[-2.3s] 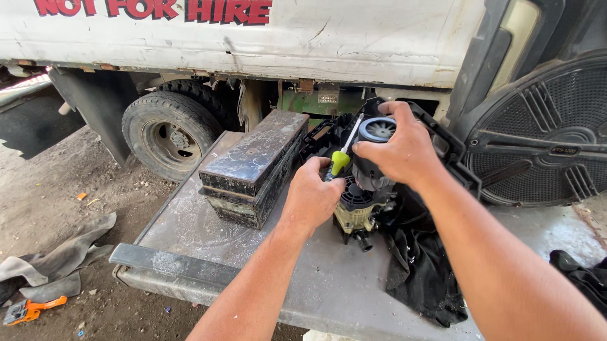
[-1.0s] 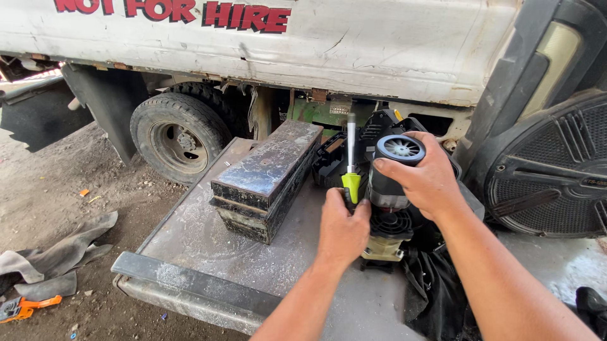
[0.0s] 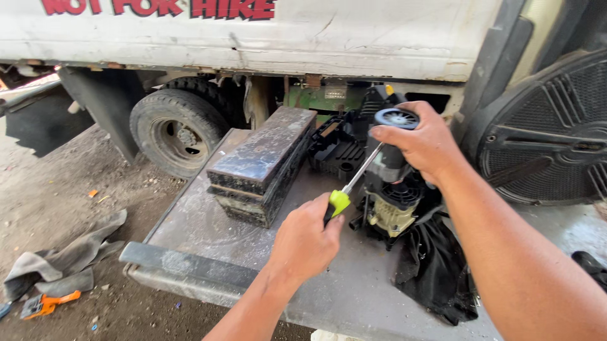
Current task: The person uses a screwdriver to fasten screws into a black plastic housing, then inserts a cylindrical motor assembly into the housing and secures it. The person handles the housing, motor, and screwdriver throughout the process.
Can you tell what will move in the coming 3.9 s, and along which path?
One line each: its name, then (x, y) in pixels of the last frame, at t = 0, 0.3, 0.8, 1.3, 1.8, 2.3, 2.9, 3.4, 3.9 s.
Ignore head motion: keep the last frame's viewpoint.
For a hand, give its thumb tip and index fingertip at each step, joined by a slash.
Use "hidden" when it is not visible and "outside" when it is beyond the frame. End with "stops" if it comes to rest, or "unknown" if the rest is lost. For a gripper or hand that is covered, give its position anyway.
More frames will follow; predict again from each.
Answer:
green and black screwdriver: (340, 199) (352, 195) (384, 186) (402, 198) (391, 198) (386, 198) (385, 196) (374, 197) (379, 155)
cylindrical motor and pump assembly: (392, 176) (412, 171) (420, 168) (421, 162) (416, 162) (415, 160) (412, 159) (409, 155) (413, 165)
left hand: (339, 216)/(336, 200) (347, 218)/(340, 188) (377, 212)/(372, 189) (396, 226)/(390, 201) (388, 225)/(380, 202) (381, 221)/(374, 201) (385, 214)/(382, 204) (374, 218)/(371, 207) (378, 169)/(370, 155)
right hand: (376, 132)/(391, 109) (421, 124)/(430, 108) (426, 119)/(437, 103) (431, 111)/(440, 102) (429, 117)/(449, 101) (407, 168)/(466, 117) (400, 176)/(430, 132) (397, 174)/(437, 125) (401, 172)/(442, 128)

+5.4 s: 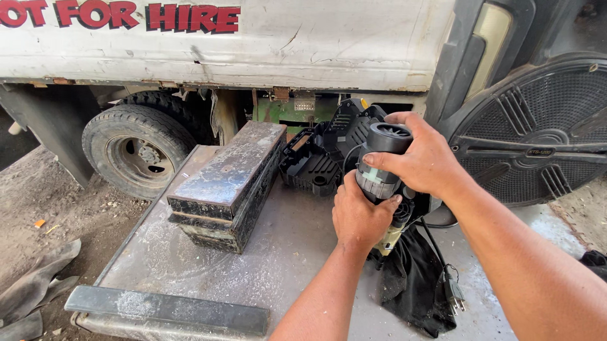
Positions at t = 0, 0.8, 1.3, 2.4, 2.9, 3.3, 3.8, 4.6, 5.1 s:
cylindrical motor and pump assembly: (381, 185) (379, 184) (377, 186) (372, 191) stops
left hand: (401, 199)/(358, 173) (396, 199)/(355, 173) (393, 204)/(357, 173) (388, 207)/(360, 177) (384, 207)/(357, 178) (384, 207)/(356, 177) (385, 207)/(355, 177) (380, 207)/(334, 177) (348, 213)/(341, 180)
right hand: (368, 162)/(390, 122) (368, 168)/(393, 116) (369, 158)/(382, 125) (365, 195)/(393, 125) (374, 196)/(377, 152) (364, 154)/(373, 164) (374, 135)/(369, 156) (367, 194)/(398, 124) (353, 226)/(406, 163)

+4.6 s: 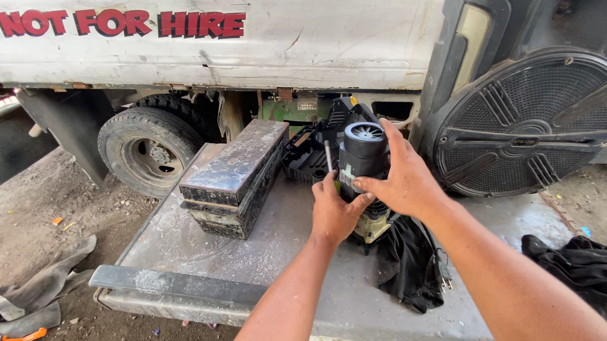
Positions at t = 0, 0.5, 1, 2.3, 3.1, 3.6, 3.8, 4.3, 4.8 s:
green and black screwdriver: (334, 185) (336, 189) (347, 205) (372, 208) (369, 202) (368, 189) (358, 204) (353, 204) (358, 190)
cylindrical motor and pump assembly: (364, 182) (361, 180) (368, 169) (363, 166) stops
left hand: (373, 196)/(331, 170) (341, 199)/(334, 169) (348, 213)/(354, 186) (378, 207)/(373, 185) (374, 202)/(371, 187) (369, 218)/(362, 191) (361, 213)/(361, 194) (354, 210)/(358, 186) (365, 197)/(366, 184)
right hand: (359, 183)/(386, 118) (347, 213)/(395, 154) (356, 187)/(396, 138) (351, 193)/(397, 149) (354, 195)/(394, 148) (346, 192)/(392, 149) (350, 194)/(395, 151) (354, 197)/(396, 154) (356, 200)/(393, 154)

